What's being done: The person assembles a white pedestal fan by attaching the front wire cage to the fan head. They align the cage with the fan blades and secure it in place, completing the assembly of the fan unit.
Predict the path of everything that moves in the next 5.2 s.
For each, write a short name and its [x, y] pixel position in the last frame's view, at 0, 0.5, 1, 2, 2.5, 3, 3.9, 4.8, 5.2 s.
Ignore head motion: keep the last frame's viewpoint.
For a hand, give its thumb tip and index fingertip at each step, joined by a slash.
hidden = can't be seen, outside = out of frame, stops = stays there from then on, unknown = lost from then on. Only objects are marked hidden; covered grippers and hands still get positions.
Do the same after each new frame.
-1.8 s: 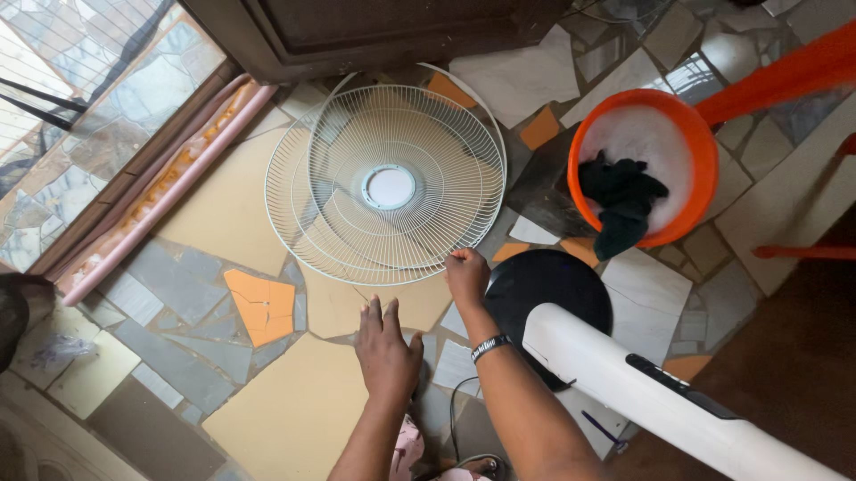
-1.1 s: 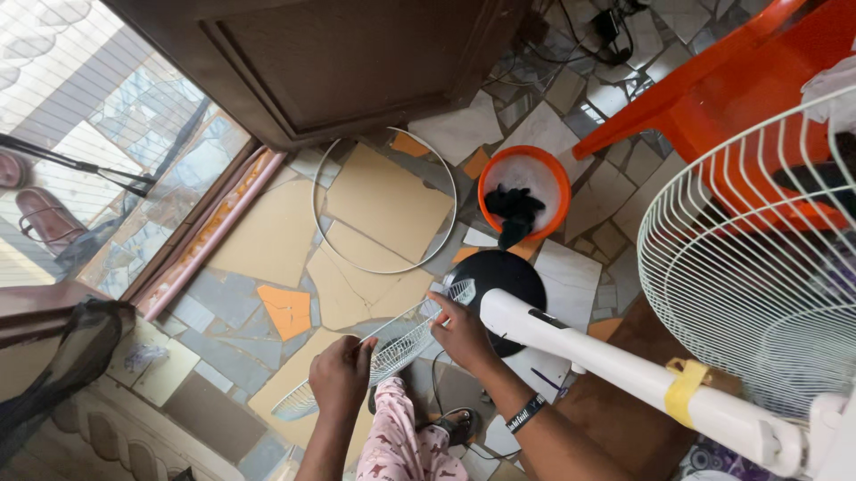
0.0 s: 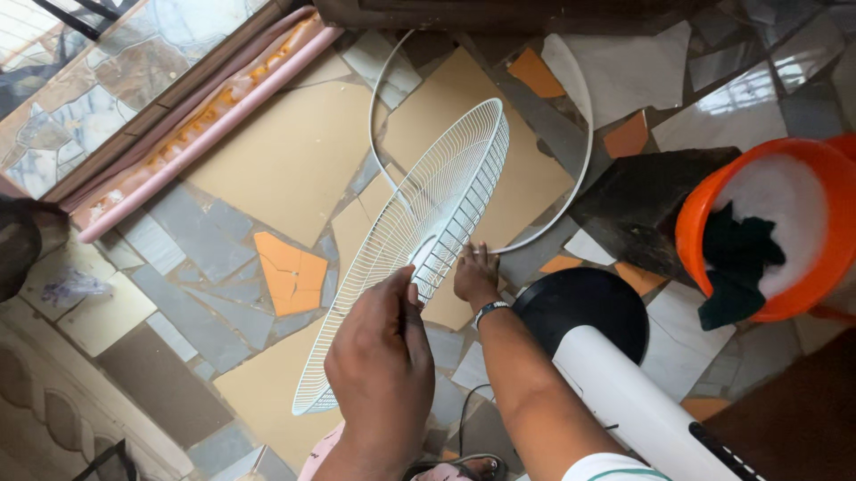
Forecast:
white plastic rim ring: [481, 140] [559, 190] hidden hidden hidden hidden hidden hidden outside
left hand: [411, 292]/[406, 277] [364, 348]/[360, 326] unknown
right hand: [461, 269]/[462, 254] [500, 327]/[486, 321] unknown

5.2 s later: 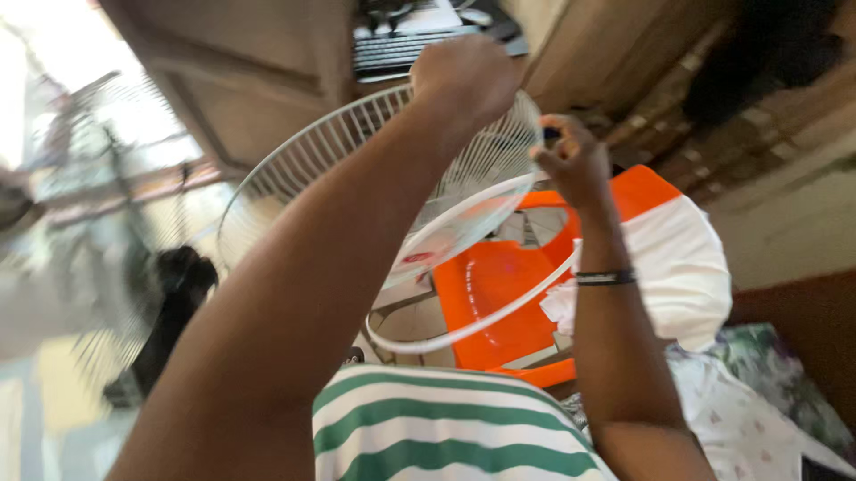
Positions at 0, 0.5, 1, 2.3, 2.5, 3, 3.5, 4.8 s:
white wire front fan cage: [401, 194] [435, 150] [476, 140] [238, 232] [231, 235] [234, 234] [293, 169] [350, 196]
white plastic rim ring: [468, 265] [492, 244] [505, 281] hidden hidden hidden hidden [447, 263]
left hand: [493, 85]/[488, 86] [482, 89]/[462, 93] [491, 117]/[470, 122] [270, 295]/[208, 342] [265, 291]/[208, 344] [260, 291]/[206, 333] [298, 148]/[243, 156] [370, 214]/[349, 210]
right hand: [535, 154]/[545, 129] [546, 251]/[554, 244] [523, 224]/[532, 212] [233, 77]/[206, 94] [207, 85]/[187, 104] [207, 101]/[202, 117] [303, 66]/[301, 79] [442, 237]/[440, 243]

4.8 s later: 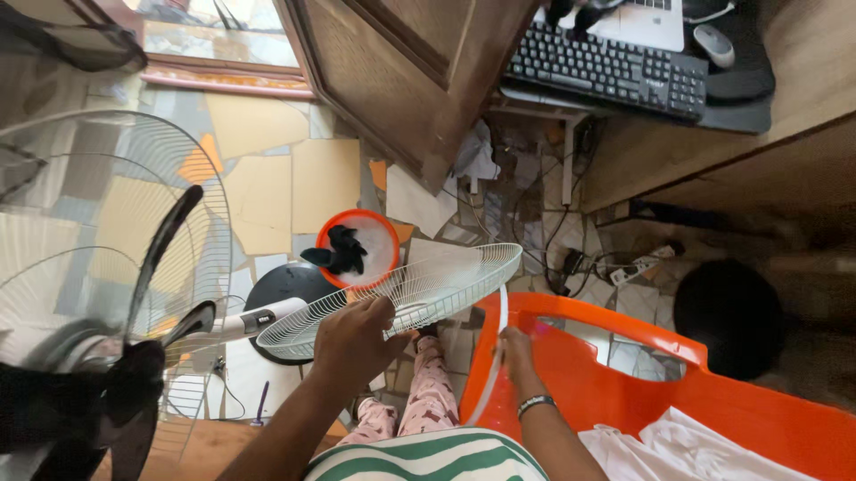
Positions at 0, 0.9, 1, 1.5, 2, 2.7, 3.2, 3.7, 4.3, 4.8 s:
white wire front fan cage: [399, 299] [435, 230] [456, 230] [497, 273] [442, 243] [445, 253] [362, 403] outside outside outside
white plastic rim ring: [492, 358] [544, 248] [556, 263] [606, 175] [463, 253] [272, 302] [380, 386] outside outside outside
left hand: [412, 338]/[388, 322] [381, 257]/[337, 228] [314, 223]/[252, 215] [326, 214]/[331, 234] [295, 248]/[328, 272] [293, 269]/[316, 289] [337, 347]/[302, 354] outside outside outside
right hand: [502, 324]/[497, 327] [598, 213]/[580, 189] [617, 231]/[598, 190] [730, 238]/[711, 199] [429, 333]/[437, 318] [376, 400]/[367, 369] [354, 318]/[302, 303] outside outside outside

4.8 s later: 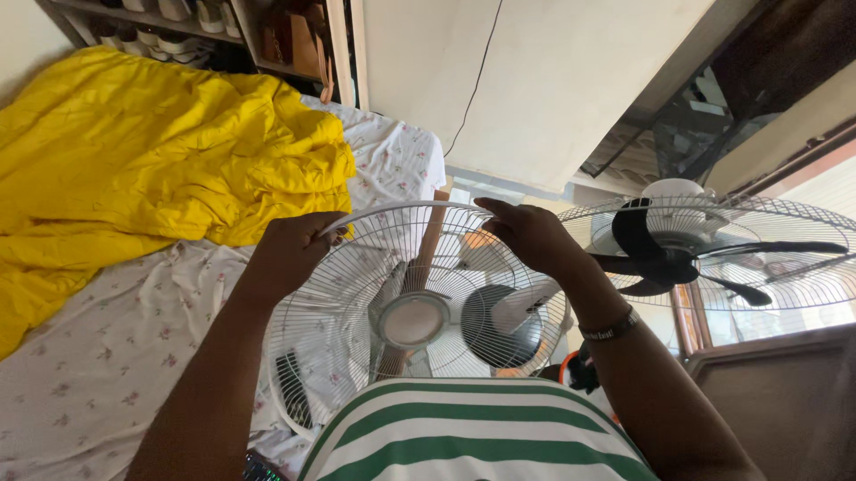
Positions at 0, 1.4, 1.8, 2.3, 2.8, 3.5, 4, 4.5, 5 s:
white wire front fan cage: [412, 318] [462, 310] [451, 298] [426, 278] [410, 248] [389, 228] [384, 179] [381, 184] [378, 220]
white plastic rim ring: [415, 318] [464, 290] [454, 284] [435, 244] [414, 220] [377, 196] [346, 150] [348, 159] [361, 198]
left hand: [333, 238]/[343, 216] [405, 242]/[376, 207] [446, 204]/[444, 203] [392, 155]/[381, 148] [310, 136]/[305, 133] [247, 134]/[238, 141] [164, 137]/[164, 134] [172, 163]/[176, 165] [191, 197]/[196, 197]
right hand: [486, 227]/[482, 206] [510, 222]/[514, 221] [491, 214]/[493, 196] [521, 167]/[523, 150] [550, 172]/[555, 161] [553, 197]/[554, 186] [552, 220]/[552, 204] [547, 224]/[539, 211] [548, 230]/[527, 227]

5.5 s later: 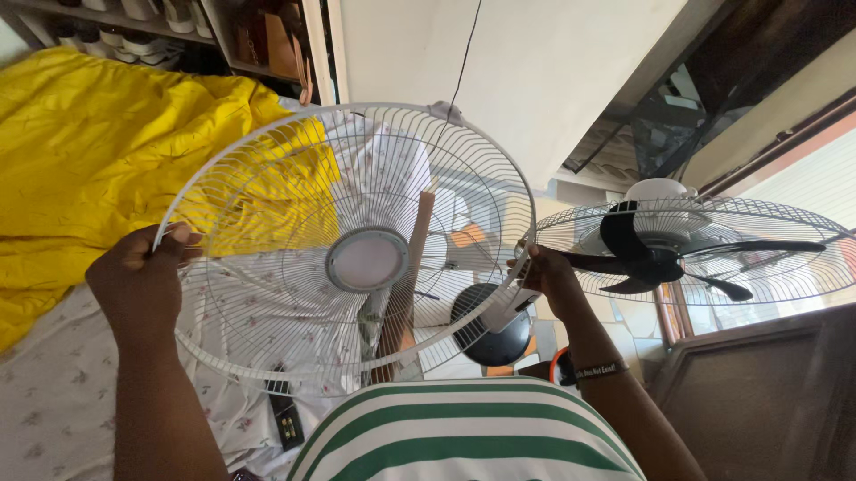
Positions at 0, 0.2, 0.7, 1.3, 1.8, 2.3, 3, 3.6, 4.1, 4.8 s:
white wire front fan cage: [364, 254] [368, 257] [372, 259] [373, 254] [374, 245] [367, 249] [364, 221] [367, 273] [377, 309] [393, 299]
white plastic rim ring: [348, 240] [352, 237] [360, 242] [364, 242] [358, 232] [350, 233] [336, 197] [365, 263] [377, 309] [399, 289]
left hand: [181, 229]/[184, 228] [185, 225]/[187, 228] [194, 219]/[194, 223] [201, 220]/[199, 221] [190, 211]/[193, 213] [173, 218]/[175, 220] [157, 217]/[157, 212] [227, 245]/[217, 241] [344, 259]/[345, 245] [252, 281]/[242, 270]
right hand: [535, 245]/[518, 248] [531, 240]/[526, 245] [542, 248]/[540, 260] [542, 253]/[535, 259] [546, 255]/[537, 252] [556, 240]/[544, 236] [533, 243]/[526, 236] [525, 252]/[546, 243] [390, 251]/[377, 217] [498, 207]/[498, 202]

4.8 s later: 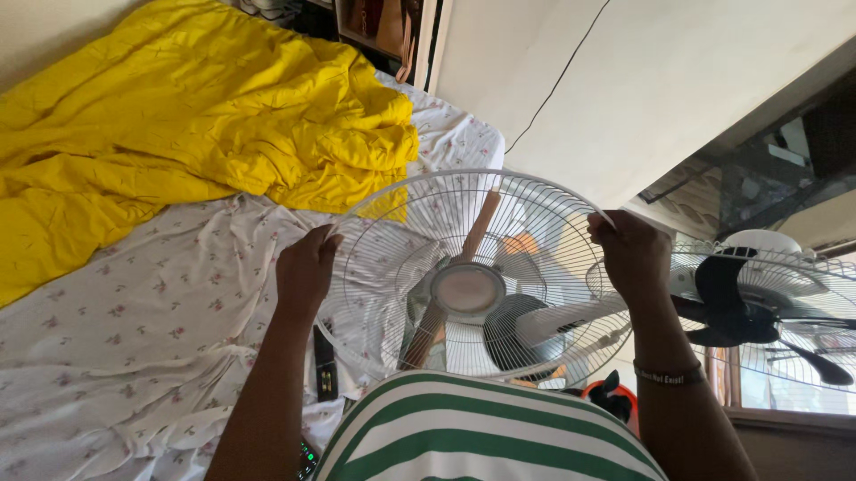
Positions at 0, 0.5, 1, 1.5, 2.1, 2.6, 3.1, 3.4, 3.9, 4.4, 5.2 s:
white wire front fan cage: [467, 286] [471, 281] [481, 256] [489, 234] [483, 216] [485, 195] [481, 192] [481, 181] [471, 180] [497, 161] [499, 167]
white plastic rim ring: [475, 278] [486, 270] [496, 239] [503, 212] [498, 195] [496, 171] [491, 173] [486, 162] [473, 159] [516, 144] [518, 152]
left hand: [339, 237]/[332, 225] [330, 237]/[325, 232] [335, 267]/[340, 268] [357, 281]/[363, 281] [365, 282]/[368, 283] [398, 308]/[397, 289] [412, 312]/[409, 298] [428, 318]/[435, 304] [428, 316]/[427, 311] [428, 312]/[432, 295] [403, 288]/[405, 275]
right hand: [595, 220]/[595, 216] [626, 247]/[620, 244] [643, 251]/[639, 250] [651, 249]/[647, 249] [649, 243]/[645, 243] [654, 237]/[646, 246] [641, 243]/[632, 252] [636, 249]/[622, 253] [628, 249]/[614, 253] [655, 244]/[641, 246] [643, 250]/[634, 251]

